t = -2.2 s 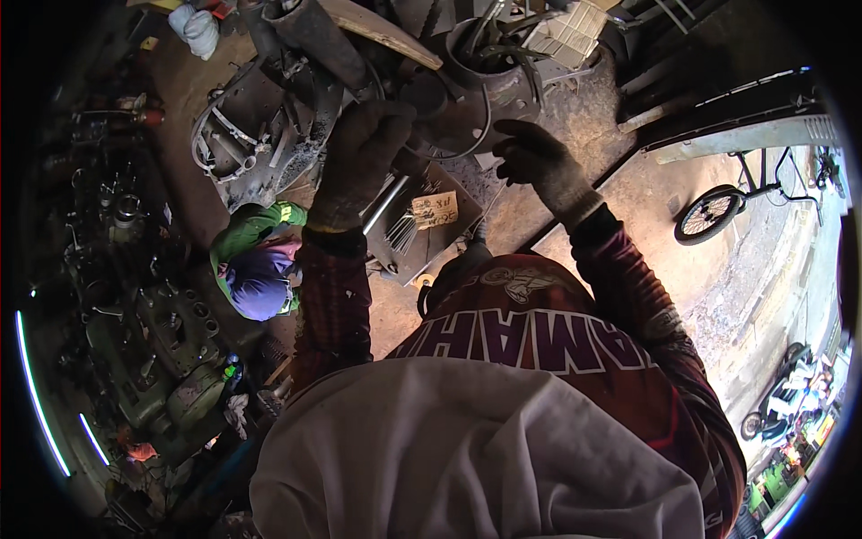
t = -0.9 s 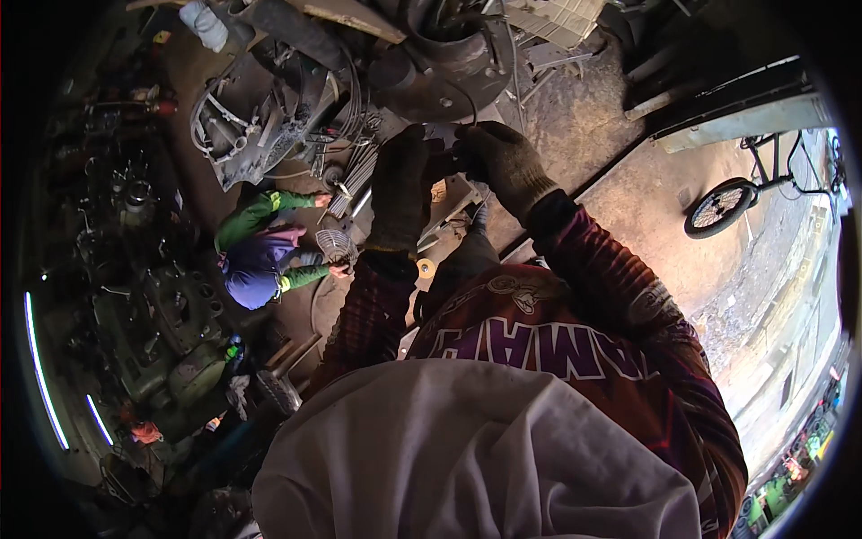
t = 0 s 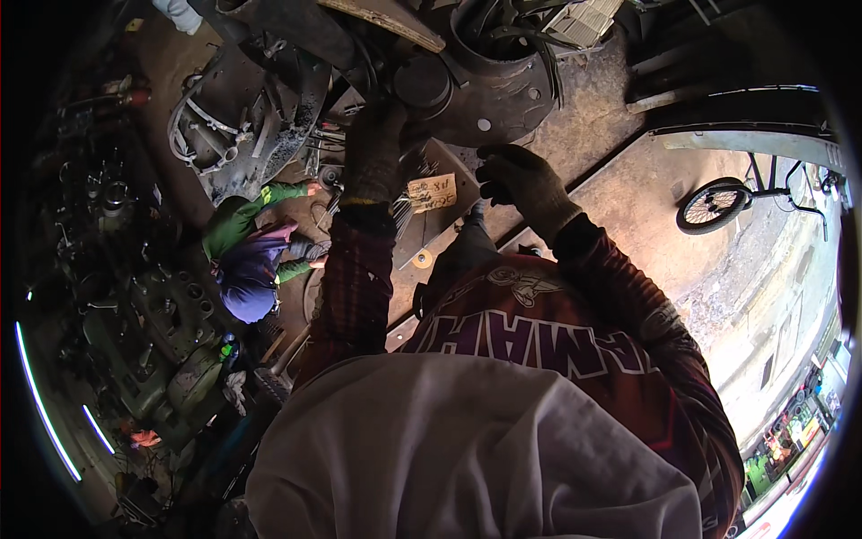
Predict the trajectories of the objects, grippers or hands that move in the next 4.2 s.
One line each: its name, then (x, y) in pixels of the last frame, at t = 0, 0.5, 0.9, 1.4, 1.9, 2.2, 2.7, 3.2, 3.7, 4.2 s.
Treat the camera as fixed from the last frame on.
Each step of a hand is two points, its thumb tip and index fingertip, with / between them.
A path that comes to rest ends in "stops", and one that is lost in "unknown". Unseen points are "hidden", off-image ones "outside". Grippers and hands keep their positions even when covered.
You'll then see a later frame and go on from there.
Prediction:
left hand: (400, 97)/(412, 96) (409, 103)/(421, 100) (407, 108)/(418, 102) (399, 103)/(409, 99) (400, 98)/(406, 96) (404, 114)/(398, 105) (411, 120)/(401, 98) (400, 117)/(404, 123) (405, 110)/(392, 110) (398, 116)/(395, 99)
right hand: (492, 159)/(481, 156) (498, 155)/(487, 150) (498, 164)/(489, 156) (496, 157)/(486, 151) (486, 158)/(479, 136) (445, 128)/(453, 73) (432, 119)/(434, 58) (428, 117)/(432, 48) (429, 117)/(429, 58) (429, 111)/(420, 56)

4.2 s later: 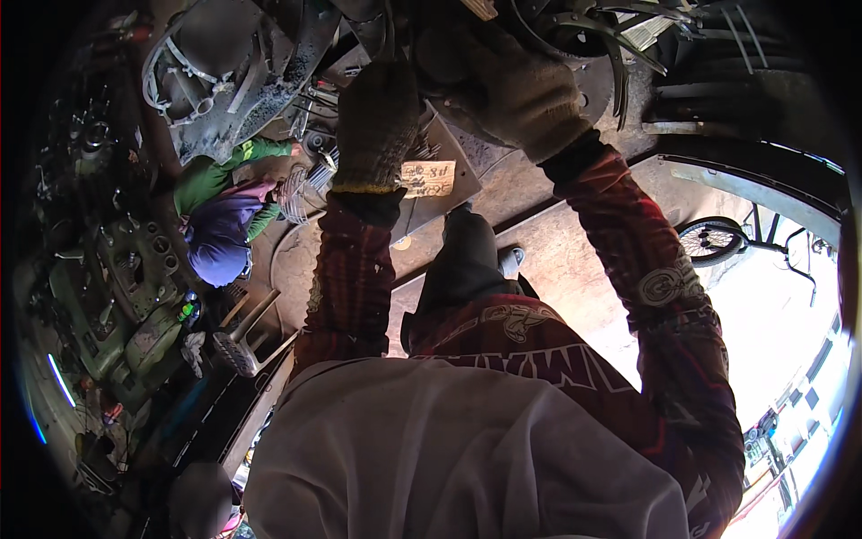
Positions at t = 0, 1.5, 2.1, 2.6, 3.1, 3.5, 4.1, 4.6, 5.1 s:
U-shaped bent metal rod: hidden hidden (441, 119) (648, 271) (680, 330) (651, 333) (553, 252) (540, 188) (616, 175)
left hand: (406, 90)/(406, 70) (405, 92)/(401, 77) (410, 74)/(406, 85) (621, 203)/(588, 216) (681, 292)/(686, 205) (665, 331)/(671, 266) (419, 180)/(501, 144) (462, 104)/(484, 70) (571, 46)/(599, 34)
right hand: (446, 92)/(451, 23) (446, 91)/(440, 29) (496, 167)/(538, 87) (675, 286)/(651, 223) (724, 346)/(720, 300) (696, 323)/(687, 274) (615, 241)/(590, 195) (624, 195)/(580, 124) (666, 216)/(657, 141)

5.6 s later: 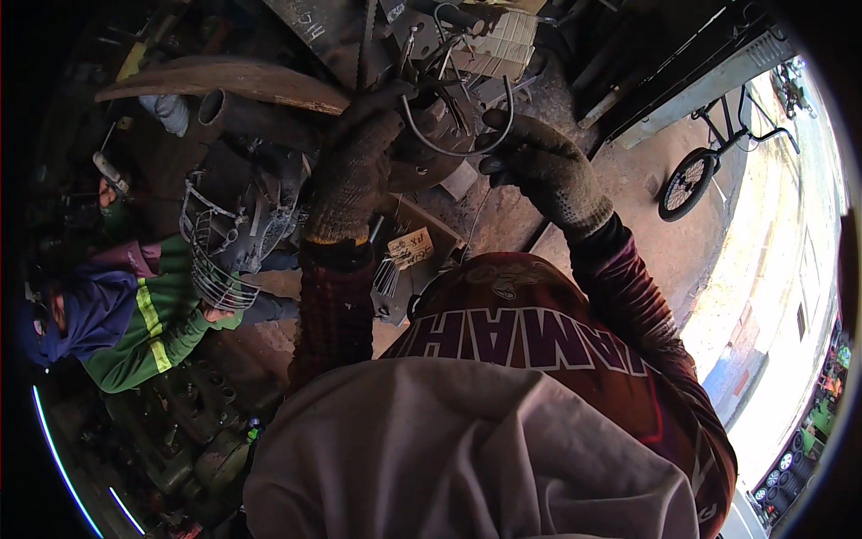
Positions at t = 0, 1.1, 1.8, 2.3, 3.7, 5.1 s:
U-shaped bent metal rod: (462, 154) (485, 150) (554, 99) (610, 137) hidden hidden
left hand: (388, 116)/(403, 88) (412, 118)/(428, 98) (497, 147)/(502, 154) (537, 178)/(538, 175) (555, 240)/(552, 238) (480, 295)/(479, 301)
right hand: (519, 152)/(492, 118) (526, 132)/(515, 92) (631, 146)/(573, 138) (643, 209)/(620, 181) (590, 279)/(586, 284) (618, 176)/(627, 180)

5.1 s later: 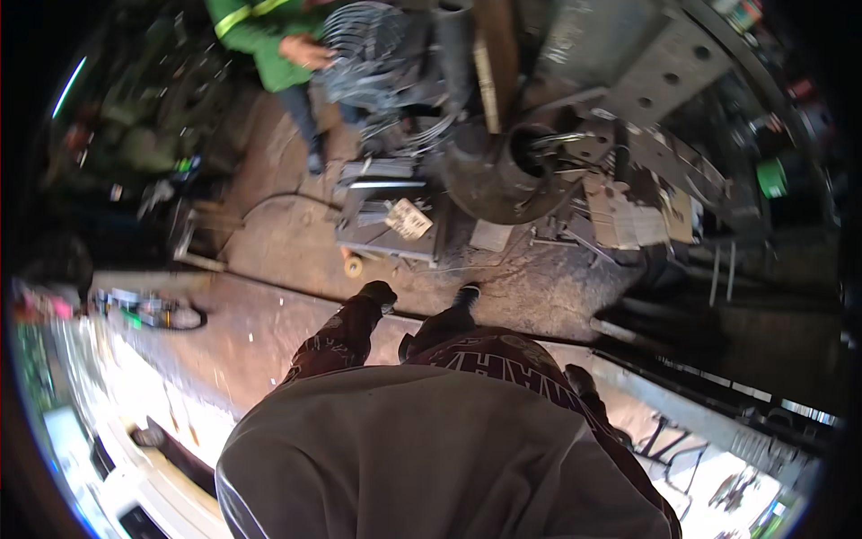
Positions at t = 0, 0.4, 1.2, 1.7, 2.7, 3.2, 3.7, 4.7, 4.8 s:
left hand: (394, 301)/(388, 303) (385, 398)/(387, 402) (316, 388)/(320, 389) (299, 390)/(304, 393) (214, 264)/(216, 266) (190, 165)/(193, 163) (206, 102)/(210, 97) outside outside
right hand: (559, 368)/(560, 376) (542, 308)/(550, 315) (446, 323)/(452, 327) (351, 288)/(357, 284) (267, 170)/(272, 172) (233, 121)/(241, 124) (286, 93)/(293, 94) (332, 51)/(335, 60) (354, 38)/(356, 45)

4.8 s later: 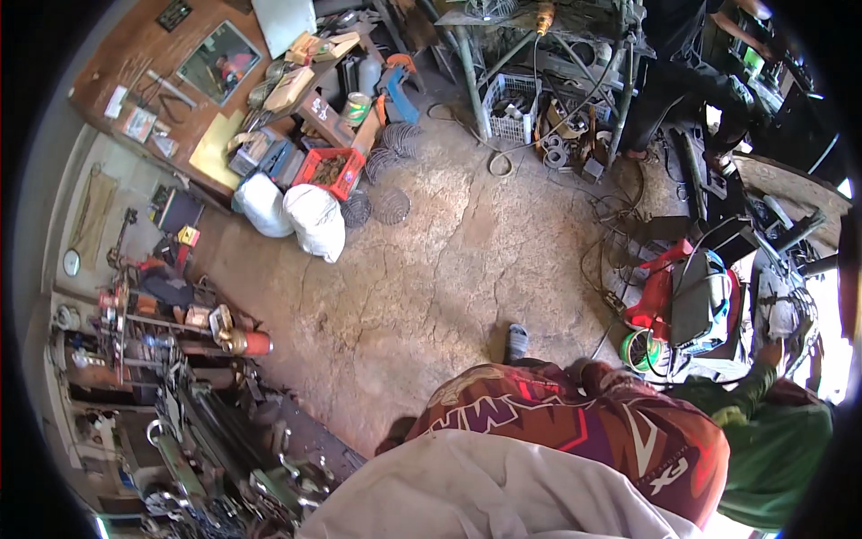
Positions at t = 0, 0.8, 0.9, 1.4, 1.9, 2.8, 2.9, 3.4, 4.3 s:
U-shaped bent metal rod: hidden hidden hidden hidden (472, 17) (494, 20) stops
left hand: (419, 420)/(415, 416) (393, 169)/(392, 171) (403, 136)/(404, 140) (441, 62)/(443, 64) (468, 16)/(471, 16) (479, 20)/(477, 22) stops
right hand: (563, 378)/(567, 376) (552, 265)/(554, 258) (548, 261)/(552, 253) (546, 145)/(546, 152) (526, 87)/(529, 91) (497, 19)/(501, 24) stops

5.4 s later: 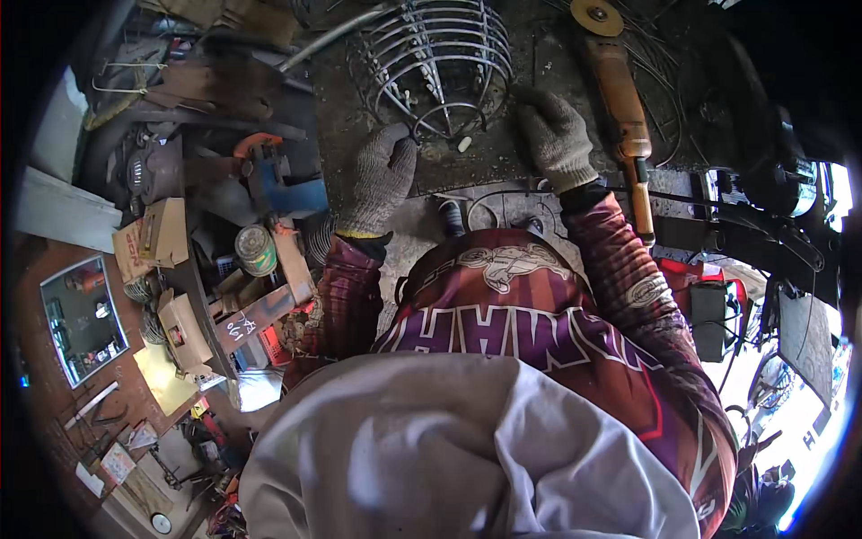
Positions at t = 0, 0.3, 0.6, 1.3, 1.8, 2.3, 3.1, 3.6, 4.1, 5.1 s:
U-shaped bent metal rod: (451, 104) (452, 102) (452, 102) (452, 102) (452, 101) (449, 101) (449, 102) (449, 102) (449, 102) (475, 95)
left hand: (411, 141)/(407, 130) (397, 142)/(397, 124) (398, 142)/(396, 124) (413, 140)/(407, 129) (418, 135)/(407, 130) (416, 134)/(408, 134) (393, 130)/(394, 117) (396, 133)/(395, 122) (422, 136)/(411, 131) (435, 145)/(443, 135)
right hand: (526, 109)/(516, 92) (523, 110)/(516, 93) (520, 111)/(514, 96) (502, 121)/(503, 104) (490, 126)/(494, 112) (489, 129)/(491, 114) (519, 112)/(514, 95) (517, 112)/(514, 98) (493, 128)/(495, 111) (535, 107)/(509, 104)

